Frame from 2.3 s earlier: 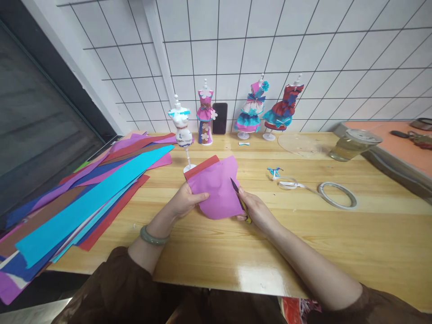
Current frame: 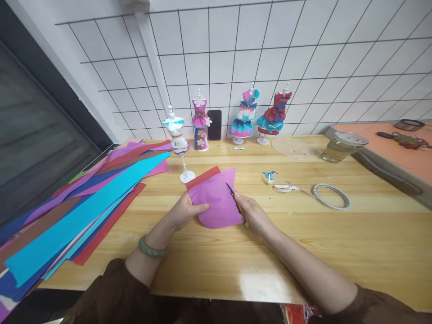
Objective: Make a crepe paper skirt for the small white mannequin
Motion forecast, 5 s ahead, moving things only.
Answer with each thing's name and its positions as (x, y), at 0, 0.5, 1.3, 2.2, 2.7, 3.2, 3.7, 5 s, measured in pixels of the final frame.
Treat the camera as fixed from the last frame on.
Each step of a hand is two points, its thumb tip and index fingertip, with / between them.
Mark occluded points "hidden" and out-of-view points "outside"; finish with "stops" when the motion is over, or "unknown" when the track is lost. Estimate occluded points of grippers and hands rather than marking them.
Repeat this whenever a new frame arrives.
striped crepe paper sheet: (215, 199) (218, 203) (218, 203) (220, 206) (221, 206) (221, 206) (221, 206) hidden
yellow and black utility knife: (238, 206) (240, 206) (240, 205) (242, 204) (242, 204) (241, 203) (242, 203) (266, 205)
left hand: (211, 206)/(213, 189) (215, 210)/(217, 194) (216, 211)/(218, 194) (218, 215)/(220, 197) stops
right hand: (233, 192)/(226, 205) (236, 192)/(231, 206) (235, 191)/(236, 207) (237, 190)/(237, 205) (239, 189)/(236, 204) (240, 188)/(236, 204) (240, 188)/(237, 204) (262, 208)/(268, 208)

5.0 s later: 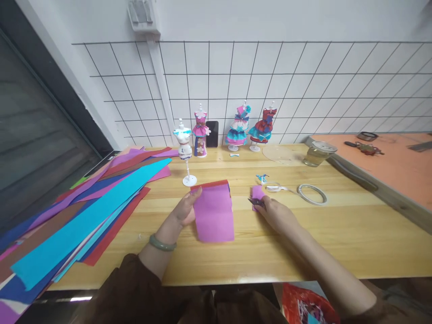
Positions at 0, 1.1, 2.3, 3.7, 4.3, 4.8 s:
striped crepe paper sheet: hidden (230, 252) (225, 259) (238, 240) (222, 220) (208, 216)
yellow and black utility knife: (260, 203) hidden hidden hidden hidden (271, 220)
right hand: (257, 205)/(262, 206) (238, 239)/(243, 235) (227, 231)/(226, 232) (239, 222)/(235, 217) (252, 210)/(247, 196) (275, 224)/(270, 218)

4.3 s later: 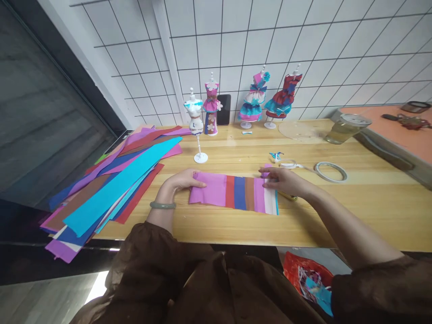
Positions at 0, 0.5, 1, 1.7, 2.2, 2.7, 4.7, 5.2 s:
striped crepe paper sheet: (232, 193) (219, 189) (223, 190) (222, 191) (230, 187) (237, 189) (233, 190) (233, 190)
yellow and black utility knife: hidden (283, 192) (310, 188) (320, 190) stops
small purple crepe paper scrap: (267, 169) (267, 169) (301, 175) stops
left hand: (207, 187)/(210, 183) (196, 179)/(194, 175) (199, 173)/(198, 166) (214, 175)/(213, 166) (207, 181)/(204, 178) (205, 179)/(206, 177) (200, 174)/(203, 173) (201, 172)/(203, 172)
right hand: (264, 184)/(258, 172) (285, 198)/(281, 193) (300, 188)/(296, 181) (255, 179)/(255, 180) (262, 168)/(264, 171) (272, 174)/(269, 172) unknown

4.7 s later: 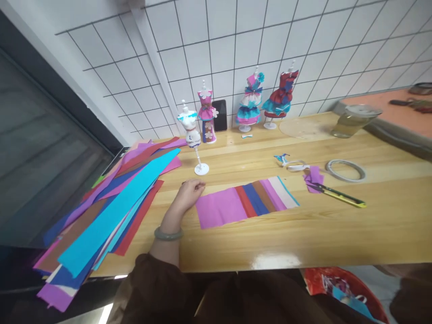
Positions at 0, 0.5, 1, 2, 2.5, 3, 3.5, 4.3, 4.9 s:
white double-sided tape roll: (346, 170) (346, 170) (318, 165) (248, 152) (268, 146) (272, 144) (253, 159) (247, 165) (247, 165)
left hand: (205, 188)/(208, 185) (205, 186)/(207, 184) (206, 183)/(207, 182) (219, 185)/(231, 176) (212, 183)/(201, 163) (215, 188)/(210, 170) (207, 181)/(210, 180) (201, 178)/(205, 176) (195, 159)/(191, 155)

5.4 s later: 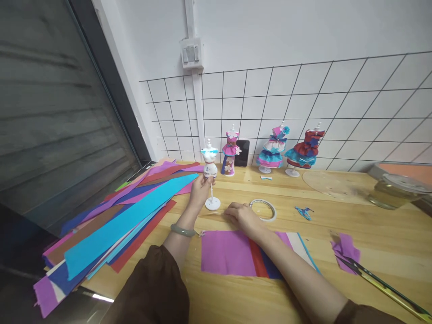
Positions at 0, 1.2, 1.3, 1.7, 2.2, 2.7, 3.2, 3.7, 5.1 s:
small white mannequin: (210, 166) (213, 170) (216, 170) (229, 174) (234, 172) (239, 172) (230, 168) (226, 167) (236, 179)
left hand: (214, 177)/(214, 174) (210, 185)/(202, 169) (213, 187)/(208, 171) (225, 193)/(222, 175) (234, 199)/(224, 171) (241, 207)/(227, 170) (233, 196)/(218, 168) (232, 197)/(217, 169) (233, 193)/(229, 177)
right hand: (227, 214)/(225, 218) (226, 214)/(225, 217) (228, 212)/(225, 214) (235, 204)/(228, 203) (242, 199)/(236, 195) (242, 197)/(238, 195) (237, 200)/(232, 200) (236, 199)/(232, 200) (237, 195)/(236, 198)

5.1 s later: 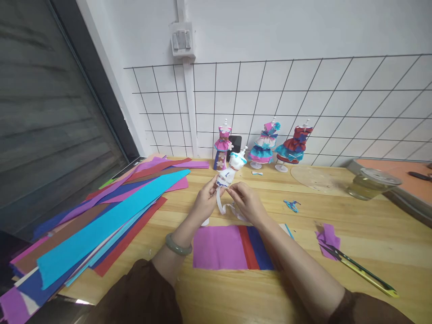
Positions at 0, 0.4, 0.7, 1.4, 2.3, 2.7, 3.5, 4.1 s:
left hand: (225, 188)/(221, 173) (226, 188)/(224, 173) (226, 189)/(224, 174) (226, 190)/(224, 173) (222, 186)/(224, 179) (221, 186)/(220, 177) (219, 185)/(220, 180) (219, 183)/(219, 191)

